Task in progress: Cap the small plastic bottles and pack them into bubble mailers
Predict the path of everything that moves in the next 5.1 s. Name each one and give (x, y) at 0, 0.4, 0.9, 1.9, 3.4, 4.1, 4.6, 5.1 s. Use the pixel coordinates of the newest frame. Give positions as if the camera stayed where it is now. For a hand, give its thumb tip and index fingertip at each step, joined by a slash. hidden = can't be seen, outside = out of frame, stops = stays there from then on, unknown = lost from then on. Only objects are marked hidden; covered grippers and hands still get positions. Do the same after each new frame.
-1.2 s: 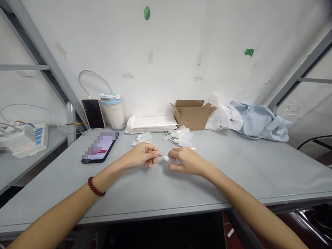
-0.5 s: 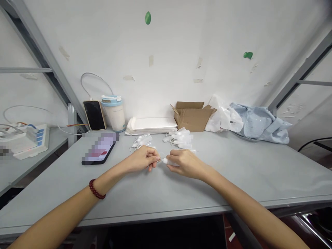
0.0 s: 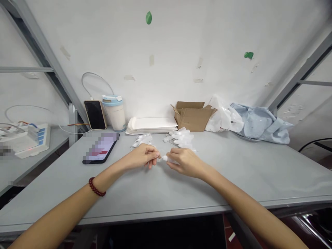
small clear plastic bottle with white cap: (169, 159) (169, 160) (168, 162) (148, 143) hidden hidden hidden hidden
small clear plastic bottle with white cap: hidden hidden hidden hidden (175, 140) (170, 146) (170, 147) (170, 151)
left hand: (163, 155)/(157, 162) (163, 157)/(157, 163) (163, 161)/(158, 165) (142, 143)/(136, 149) (153, 143)/(151, 147) (158, 145)/(158, 149) (159, 146)/(159, 150) (160, 152)/(160, 157)
right hand: (168, 162)/(171, 163) (168, 162)/(171, 162) (167, 164)/(170, 165) (175, 147)/(173, 140) (175, 142)/(175, 141) (171, 148)/(168, 143) (170, 149)/(167, 146) (169, 152)/(168, 151)

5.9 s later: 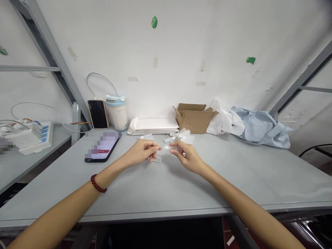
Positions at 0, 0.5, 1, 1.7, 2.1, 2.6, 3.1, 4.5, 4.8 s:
small clear plastic bottle with white cap: (172, 148) (171, 151) (171, 152) (153, 142) (150, 144) hidden hidden hidden hidden
left hand: (161, 148)/(159, 154) (161, 151)/(160, 157) (161, 152)/(159, 158) (147, 142)/(143, 147) (144, 143)/(138, 151) (155, 145)/(153, 150) (163, 151)/(161, 156) (161, 148)/(160, 154) (162, 149)/(160, 155)
right hand: (171, 150)/(169, 148) (171, 153)/(169, 151) (171, 154)/(169, 153) (176, 148)/(174, 144) (174, 155)/(173, 152) (175, 143)/(174, 141) (177, 142)/(175, 141) (177, 144)/(175, 144) (175, 145)/(174, 146)

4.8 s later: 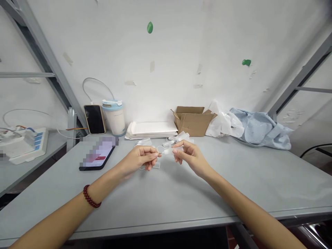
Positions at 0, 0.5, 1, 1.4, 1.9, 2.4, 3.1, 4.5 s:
small clear plastic bottle with white cap: (174, 150) (171, 154) (173, 151) (172, 155) (162, 156) (154, 158) (158, 159) (158, 159)
small clear plastic bottle with white cap: hidden hidden hidden hidden hidden (184, 136) (180, 139) (173, 148)
left hand: (160, 154)/(158, 161) (160, 157)/(158, 163) (158, 153)/(159, 158) (161, 158)/(156, 165) (154, 157)/(150, 164) (146, 155)/(138, 163) (153, 151)/(151, 154) (159, 154)/(157, 158)
right hand: (174, 150)/(173, 151) (170, 155)/(170, 155) (171, 152)/(171, 152) (169, 154)/(170, 155) (171, 152)/(171, 148) (186, 141)/(181, 136) (184, 138)/(180, 136) (177, 142)/(180, 154)

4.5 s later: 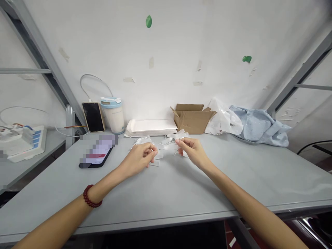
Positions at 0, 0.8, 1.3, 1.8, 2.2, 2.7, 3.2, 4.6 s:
small clear plastic bottle with white cap: (173, 145) (173, 146) (171, 148) (173, 147) (173, 147) (172, 148) (170, 152) (168, 153)
right hand: (177, 140)/(179, 151) (177, 139)/(181, 153) (176, 141)/(182, 154) (178, 139)/(184, 153) (178, 138)/(183, 153) (176, 140)/(182, 154) (174, 143)/(180, 156) (173, 144)/(179, 157)

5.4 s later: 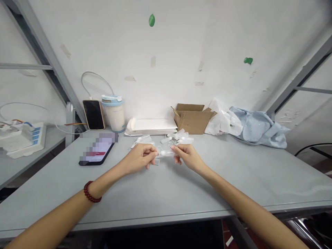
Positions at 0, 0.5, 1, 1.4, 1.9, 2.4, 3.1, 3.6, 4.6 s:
small clear plastic bottle with white cap: (168, 154) (156, 155) stops
left hand: (158, 155)/(156, 160) (144, 144)/(141, 150) (139, 140)/(135, 148) (143, 141)/(141, 148) (152, 144)/(153, 144) (161, 153)/(160, 149) (154, 142)/(152, 149) (153, 142)/(149, 148) (155, 145)/(153, 150)
right hand: (171, 146)/(177, 158) (173, 149)/(170, 146) (172, 143)/(164, 140) (169, 144)/(163, 144) (176, 139)/(177, 135) (175, 145)/(171, 145) (178, 143)/(174, 147) stops

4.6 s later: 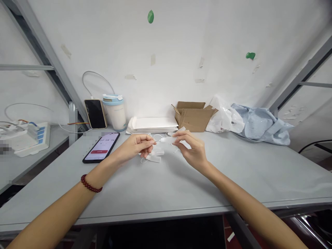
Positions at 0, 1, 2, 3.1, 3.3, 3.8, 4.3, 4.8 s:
small clear plastic bottle with white cap: (168, 140) (167, 147) (166, 145) (156, 139) (153, 142) (153, 143) (154, 144) hidden
left hand: (156, 142)/(154, 148) (159, 148)/(156, 155) (156, 146)/(153, 153) (148, 140)/(145, 146) (145, 142)/(141, 148) (141, 144)/(137, 151) (144, 142)/(139, 151) (153, 141)/(152, 149)
right hand: (178, 140)/(176, 145) (178, 145)/(174, 152) (175, 147)/(174, 153) (173, 143)/(175, 136) (180, 139)/(178, 135) (177, 142)/(174, 136) (175, 138)/(173, 137) (176, 139)/(173, 136)

